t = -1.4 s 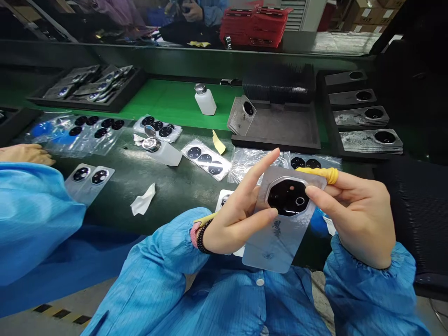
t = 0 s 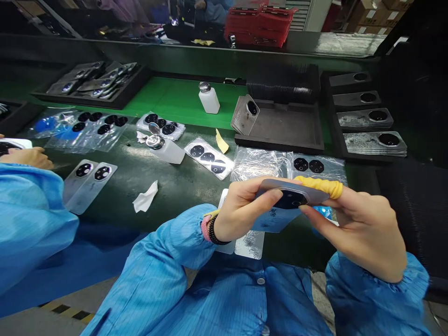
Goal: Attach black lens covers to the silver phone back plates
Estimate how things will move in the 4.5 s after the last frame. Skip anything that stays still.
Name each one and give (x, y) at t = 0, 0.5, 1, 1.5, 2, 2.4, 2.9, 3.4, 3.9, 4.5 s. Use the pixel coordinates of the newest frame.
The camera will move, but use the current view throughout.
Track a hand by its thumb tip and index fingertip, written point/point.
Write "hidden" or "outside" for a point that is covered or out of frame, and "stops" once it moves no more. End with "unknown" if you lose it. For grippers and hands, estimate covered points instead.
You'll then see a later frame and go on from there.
silver phone back plate: (283, 206) (271, 212) (277, 222) (282, 227) stops
silver phone back plate: (250, 245) (250, 245) (250, 245) (245, 224) (250, 230) (254, 232) (264, 231) (288, 218) (287, 188) (276, 181)
black round lens cover: (316, 166) (316, 166) (316, 166) (315, 166) (316, 166) (316, 165) (316, 166) (314, 168) (306, 169) (285, 190)
left hand: (291, 189)/(305, 194) (274, 182)/(279, 177) (279, 212)/(276, 182) (256, 261)/(265, 251) (246, 270)/(247, 275) (243, 260)/(255, 260) (251, 230)/(242, 207) (264, 222)/(274, 213) (275, 190)/(280, 189) (277, 194)/(273, 198)
right hand: (305, 198)/(289, 195) (327, 203)/(335, 189) (320, 213)/(316, 212) (310, 172)/(316, 163) (308, 170)/(318, 161) (309, 170)/(317, 160) (310, 173)/(317, 162) (309, 174)/(315, 165) (306, 177)/(306, 164) (291, 194)/(288, 188)

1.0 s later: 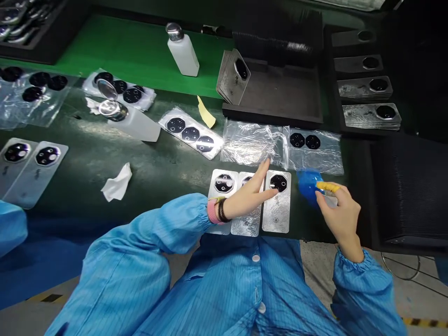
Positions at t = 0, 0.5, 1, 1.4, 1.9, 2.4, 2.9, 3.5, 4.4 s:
silver phone back plate: (247, 215) (248, 208) (249, 212) (253, 214) (255, 210) (276, 190) (280, 164) (277, 170) (291, 184)
black round lens cover: (313, 142) (312, 141) (313, 141) (313, 141) (314, 142) (312, 143) (308, 143) (288, 166) (352, 150)
left hand: (278, 191)/(272, 159) (254, 240)/(262, 229) (244, 249)/(244, 252) (241, 241)/(253, 238) (248, 211)/(235, 188) (262, 202)/(273, 192) (273, 168)/(278, 166) (277, 172)/(272, 177) (280, 199)/(286, 146)
right hand: (317, 189)/(314, 188) (307, 148)/(313, 138) (304, 146)/(315, 136) (305, 146)/(314, 135) (306, 149)/(314, 137) (305, 151)/(312, 140) (307, 153)/(308, 137) (294, 171)/(291, 164) (352, 138)/(373, 138)

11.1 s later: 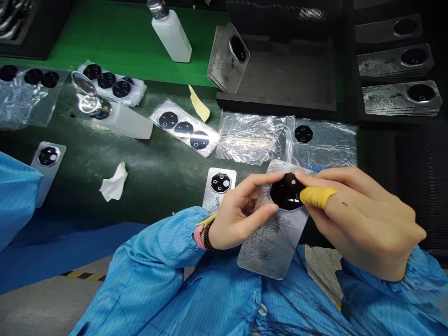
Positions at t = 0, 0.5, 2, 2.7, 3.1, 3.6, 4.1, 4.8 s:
silver phone back plate: (274, 222) (275, 222) (280, 229) (280, 225) (261, 230) (229, 243) (239, 224) (243, 238)
silver phone back plate: (218, 194) (218, 194) (218, 194) (218, 194) (218, 194) (218, 194) (211, 212) (207, 233)
black round lens cover: (288, 191) (288, 192) (288, 197) (290, 200) (276, 203) (242, 201) (249, 191) (246, 199)
left hand: (280, 206)/(292, 177) (278, 208)/(286, 164) (278, 199)/(286, 188) (276, 202)/(287, 193) (274, 195)/(262, 207) (235, 194)/(239, 196) (209, 227)/(208, 221) (201, 257)/(199, 246)
right hand: (305, 188)/(301, 210) (306, 191)/(300, 210) (286, 177)/(297, 192) (280, 179)/(308, 196) (263, 185)/(292, 200) (249, 213)/(240, 193) (249, 181)/(252, 185) (297, 141)/(308, 130)

